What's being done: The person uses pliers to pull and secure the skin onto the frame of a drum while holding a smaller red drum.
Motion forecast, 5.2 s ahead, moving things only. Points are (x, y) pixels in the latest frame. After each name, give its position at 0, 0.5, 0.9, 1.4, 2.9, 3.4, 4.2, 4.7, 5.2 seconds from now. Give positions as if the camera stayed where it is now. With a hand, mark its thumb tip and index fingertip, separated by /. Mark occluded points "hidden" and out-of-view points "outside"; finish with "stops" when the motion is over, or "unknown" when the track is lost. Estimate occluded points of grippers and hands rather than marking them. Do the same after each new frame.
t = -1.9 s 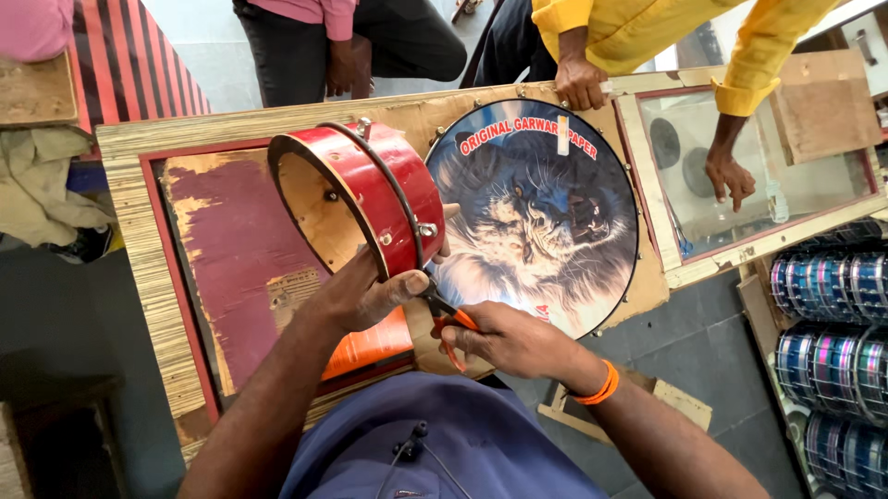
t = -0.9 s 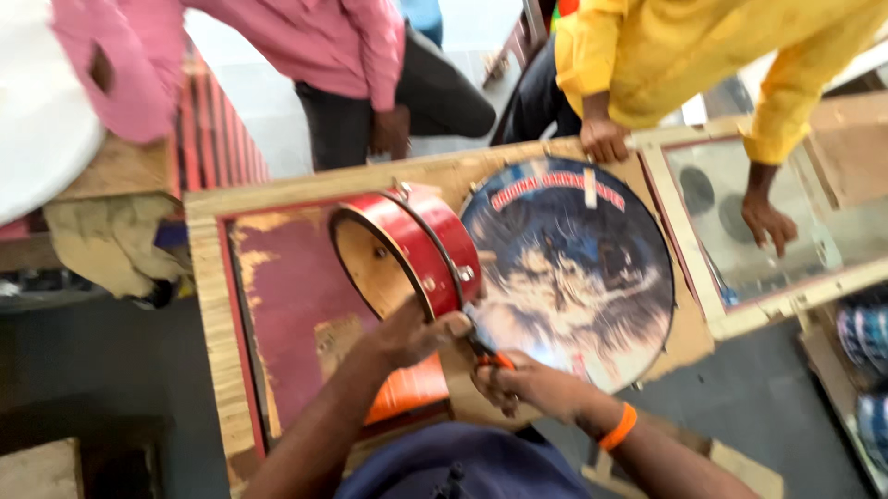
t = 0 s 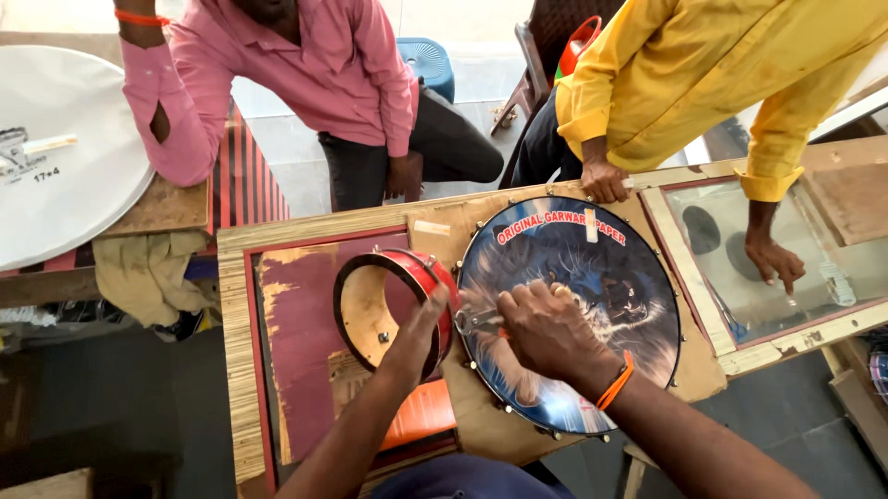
small red drum shell: (395, 310) (419, 287) (408, 304) (406, 343) (416, 311) (418, 311) (420, 292) (425, 289) (432, 292)
orange-handled pliers: (488, 323) (505, 331) (496, 355) (497, 365) (495, 366) (499, 365) (537, 334) (523, 310) (505, 294)
left hand: (443, 289)/(465, 294) (427, 357)/(411, 313) (427, 340)/(386, 334) (446, 323)/(406, 327) (408, 341)/(380, 257) (372, 303)/(377, 273) (380, 271)/(381, 259) (359, 279)/(391, 278) (374, 288)/(404, 281)
right hand: (504, 321)/(515, 313) (506, 337)/(525, 331) (491, 365)/(502, 365) (508, 365)/(512, 354) (500, 373)/(509, 366) (501, 380)/(503, 371) (519, 344)/(519, 354) (509, 318)/(491, 337) (490, 311)/(486, 334)

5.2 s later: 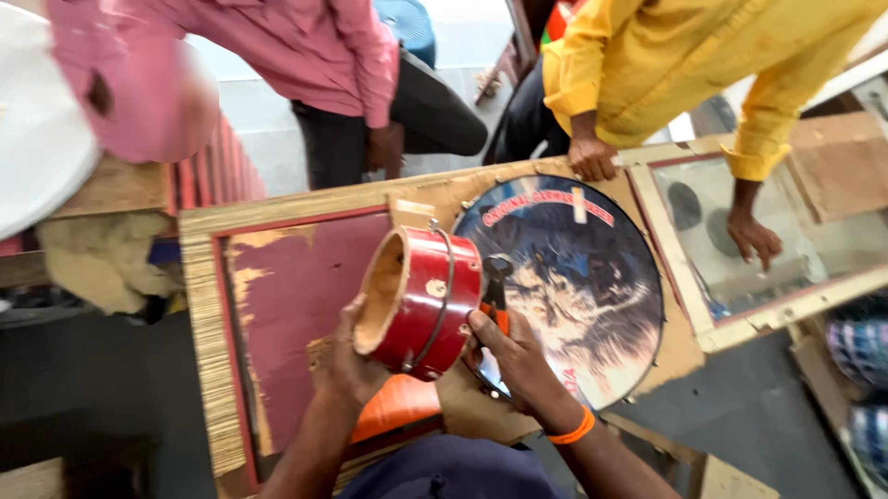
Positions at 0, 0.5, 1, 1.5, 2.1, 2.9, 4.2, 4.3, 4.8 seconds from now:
small red drum shell: (419, 301) (409, 312) (394, 293) (404, 297) (409, 299) (405, 295) (401, 293) (395, 291) (385, 291)
orange-handled pliers: (495, 301) (463, 321) (524, 329) (523, 361) (507, 372) (501, 374) (524, 402) (523, 393) (513, 383)
left hand: (356, 301)/(388, 290) (394, 295)/(416, 302) (414, 296)/(416, 304) (427, 298)/(421, 313) (442, 307)/(437, 317) (440, 302)/(437, 301) (418, 288)/(411, 288) (415, 283)/(409, 288) (394, 286)/(388, 296)
right hand: (480, 321)/(477, 343) (452, 335)/(453, 322) (511, 337)/(493, 339) (513, 372)/(499, 387) (501, 385)/(489, 398) (497, 388)/(488, 402) (520, 420)/(516, 431) (521, 414)/(515, 424) (513, 400)/(505, 418)

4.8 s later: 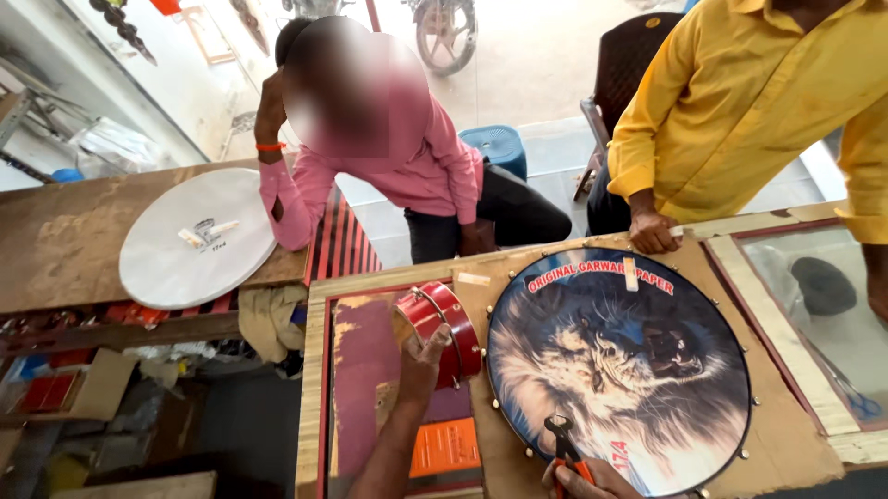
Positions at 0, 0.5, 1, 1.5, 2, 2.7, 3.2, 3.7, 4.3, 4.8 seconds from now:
small red drum shell: (437, 335) (415, 339) (427, 341) (430, 340) (448, 331) (463, 325) stops
orange-handled pliers: (565, 450) (569, 456) (543, 482) (581, 465) (574, 434) (557, 407) (560, 415) (559, 419) (556, 421) (544, 425)
left hand: (443, 330)/(441, 341) (407, 332)/(398, 341) (423, 328)/(424, 329) (434, 322)/(435, 310) (464, 325)/(459, 330) (479, 323)/(484, 324) (481, 326)/(485, 332) (481, 328)/(487, 335) (482, 326)/(493, 325) (468, 303)/(514, 318)
right hand: (561, 468)/(556, 490) (564, 472)/(556, 492) (534, 494)/outside (568, 475)/(556, 496) (566, 447)/(555, 465) (552, 420)/(539, 440) (553, 429)/(540, 445) (551, 433)/(539, 450) (547, 433)/(534, 452) (534, 437)/(522, 445)

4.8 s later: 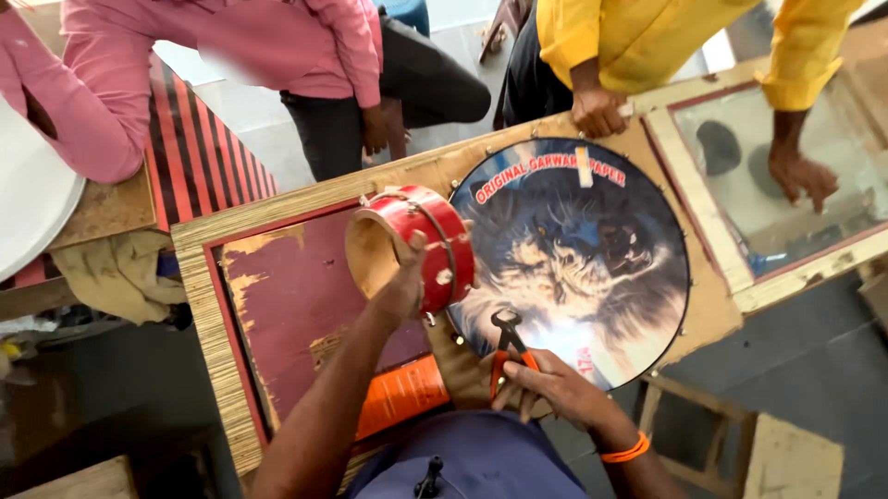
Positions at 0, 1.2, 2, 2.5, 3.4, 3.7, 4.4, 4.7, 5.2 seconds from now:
small red drum shell: (411, 251) (430, 260) (427, 264) (399, 305) (383, 312) (391, 294) stops
orange-handled pliers: (511, 344) (508, 357) (501, 352) (520, 342) (506, 320) (508, 338) (496, 365) (506, 375) (502, 374)
left hand: (414, 231)/(465, 235) (498, 322)/(485, 315) (472, 334)/(497, 324) (442, 364)/(451, 357) (503, 319)/(492, 288) (488, 328)/(484, 263) (473, 381)/(496, 268) (479, 396)/(503, 279) (479, 407)/(506, 285)
right hand: (505, 361)/(488, 365) (504, 368)/(504, 386) (492, 367)/(485, 352) (524, 365)/(526, 354) (513, 340)/(522, 323) (519, 368)/(503, 352) (509, 387)/(482, 413) (518, 393)/(499, 436) (508, 391)/(515, 427)

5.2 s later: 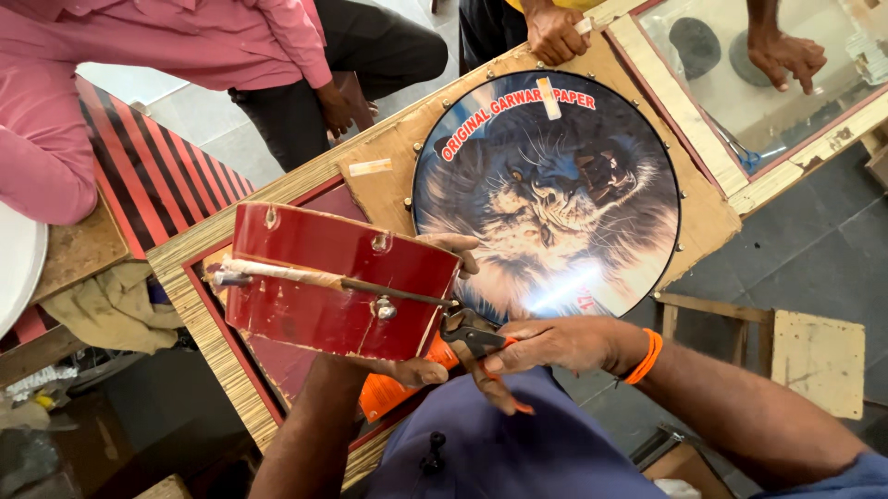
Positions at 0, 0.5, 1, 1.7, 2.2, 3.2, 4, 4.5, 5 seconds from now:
small red drum shell: (341, 284) (350, 286) (352, 283) (317, 287) (326, 281) (332, 276) (333, 275) (296, 284) (314, 286)
orange-handled pliers: (480, 344) (486, 350) (489, 305) (485, 320) (465, 387) (417, 378) (459, 306) (445, 349) (414, 376)
left hand: (455, 388)/(464, 252) (434, 346)/(427, 257) (449, 303)/(442, 266) (399, 308)/(396, 271) (407, 320)/(419, 291) (399, 325)/(428, 311) (428, 321)/(433, 281) (367, 360)/(388, 284) (387, 368)/(417, 306)
right hand: (488, 361)/(504, 394) (491, 363)/(506, 401) (495, 329)/(496, 319) (495, 344)/(487, 351) (487, 420)/(459, 422) (431, 401)/(429, 416) (481, 319)/(481, 293) (454, 385)/(454, 383) (432, 414)/(411, 412)

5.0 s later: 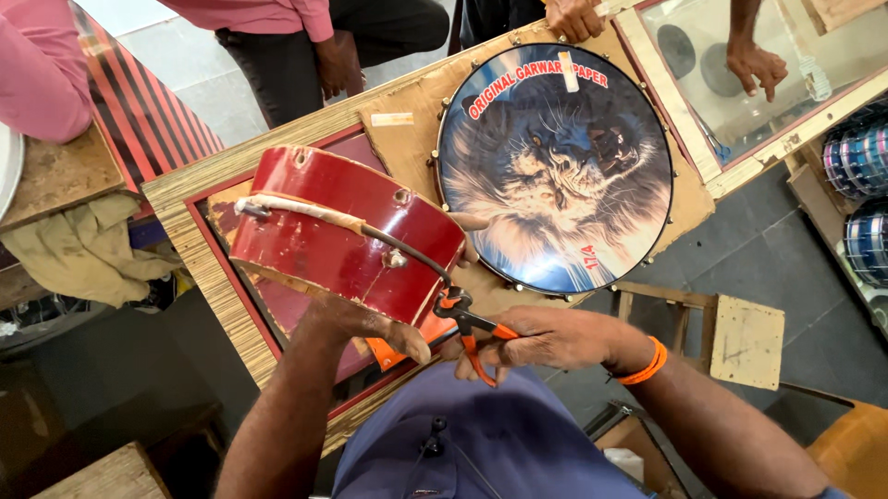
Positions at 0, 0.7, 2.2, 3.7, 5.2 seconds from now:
small red drum shell: (347, 238) (346, 233) (366, 248) (366, 257) (358, 238)
orange-handled pliers: (469, 326) (489, 334) (504, 338) (461, 280) (485, 292)
left hand: (427, 324)/(446, 268) (427, 328)/(437, 252) (407, 341)/(395, 244) (440, 265)/(439, 265) (421, 269)/(398, 252)
right hand: (496, 360)/(458, 365) (486, 349)/(477, 366) (511, 354)/(479, 377) (475, 292)/(486, 284) (486, 309)/(465, 317)

